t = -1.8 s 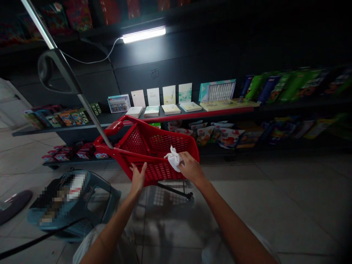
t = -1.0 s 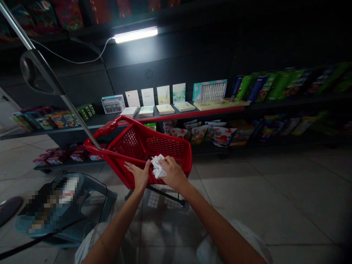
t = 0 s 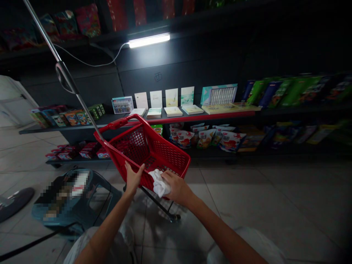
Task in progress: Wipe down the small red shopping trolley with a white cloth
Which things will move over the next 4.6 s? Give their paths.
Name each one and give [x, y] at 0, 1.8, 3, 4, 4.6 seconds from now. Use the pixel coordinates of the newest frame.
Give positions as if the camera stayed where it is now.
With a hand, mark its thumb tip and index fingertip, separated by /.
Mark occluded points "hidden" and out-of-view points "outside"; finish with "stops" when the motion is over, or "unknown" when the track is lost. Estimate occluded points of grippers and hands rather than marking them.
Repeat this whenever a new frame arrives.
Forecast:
small red shopping trolley: [146, 157] [156, 162] [161, 160] [161, 160] [160, 166]
white cloth: [159, 183] [171, 190] [159, 191] [168, 191] [172, 199]
left hand: [143, 164]/[127, 160] [140, 164]/[138, 157] [143, 168]/[141, 156] [144, 170]/[142, 156] [141, 170]/[137, 158]
right hand: [161, 191]/[160, 180] [172, 193]/[171, 190] [161, 195]/[157, 186] [171, 192]/[168, 191] [177, 200]/[173, 202]

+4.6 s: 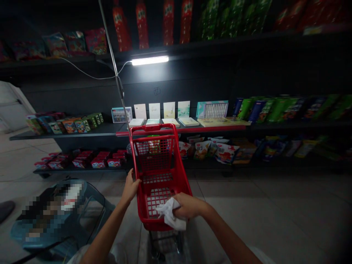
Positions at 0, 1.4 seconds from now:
small red shopping trolley: [158, 178] [157, 189]
white cloth: [171, 213] [149, 166]
left hand: [139, 181]/[135, 169] [140, 190]/[142, 171]
right hand: [177, 215]/[173, 217] [153, 167]/[150, 163]

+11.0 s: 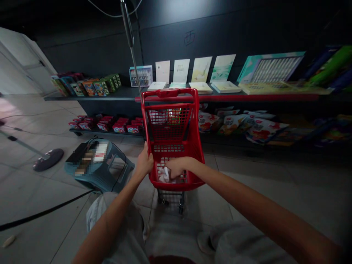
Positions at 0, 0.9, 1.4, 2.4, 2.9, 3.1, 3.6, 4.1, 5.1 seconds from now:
white cloth: [166, 175] [168, 176] [177, 175] [159, 175] [166, 176] [154, 175] [168, 178] [158, 178] [171, 174]
left hand: [152, 154]/[148, 140] [149, 155]/[147, 141] [149, 154]/[147, 140] [147, 151]/[145, 138] [146, 151]/[146, 138] [147, 152]/[146, 139] [146, 152]/[145, 139] [145, 152]/[145, 139] outside
right hand: [172, 181]/[171, 179] [172, 180]/[172, 181] [181, 175]/[184, 176] [166, 176]/[159, 174] [173, 176]/[169, 175] [162, 177]/[157, 177] [179, 178]/[174, 179] [165, 179]/[160, 179] [179, 176]/[178, 176]

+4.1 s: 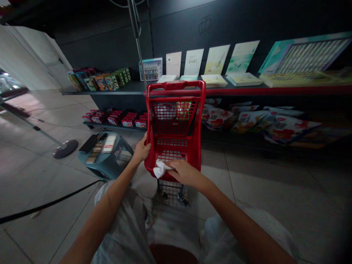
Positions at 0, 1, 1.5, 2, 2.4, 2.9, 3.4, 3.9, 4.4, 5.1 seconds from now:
white cloth: [161, 169] [174, 167] [174, 167] [174, 167] [175, 167] [174, 167] [173, 163] [196, 154] [168, 169] [182, 167]
left hand: [150, 144]/[151, 131] [86, 248]/[102, 253] [98, 157]/[87, 156] [100, 155]/[89, 153] [101, 152]/[92, 151] [98, 151]/[91, 148] unknown
right hand: [168, 171]/[163, 171] [182, 169]/[181, 169] [181, 169]/[180, 169] [181, 170]/[181, 171] [182, 169]/[182, 171] [181, 170]/[182, 171] [181, 163]/[171, 159] [202, 154]/[195, 150] [174, 169]/[169, 168] [194, 170]/[186, 170]

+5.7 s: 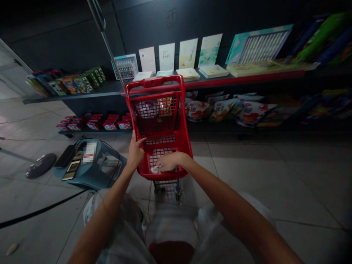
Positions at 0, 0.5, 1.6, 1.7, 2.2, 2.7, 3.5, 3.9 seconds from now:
white cloth: [156, 168] [145, 167] [156, 170] [148, 170] [165, 172] [150, 172] [148, 167] [149, 163]
left hand: [140, 148]/[147, 138] [140, 148]/[147, 139] [142, 146]/[148, 145] [142, 146]/[148, 145] [142, 146]/[147, 145] [143, 146]/[147, 145] [144, 145]/[147, 146] [149, 147]/[149, 149]
right hand: [160, 172]/[160, 173] [150, 170]/[149, 170] [162, 170]/[161, 172] [154, 171]/[151, 172] [164, 173]/[170, 171] [154, 172]/[156, 174] [154, 168]/[147, 168] [154, 165]/[149, 163]

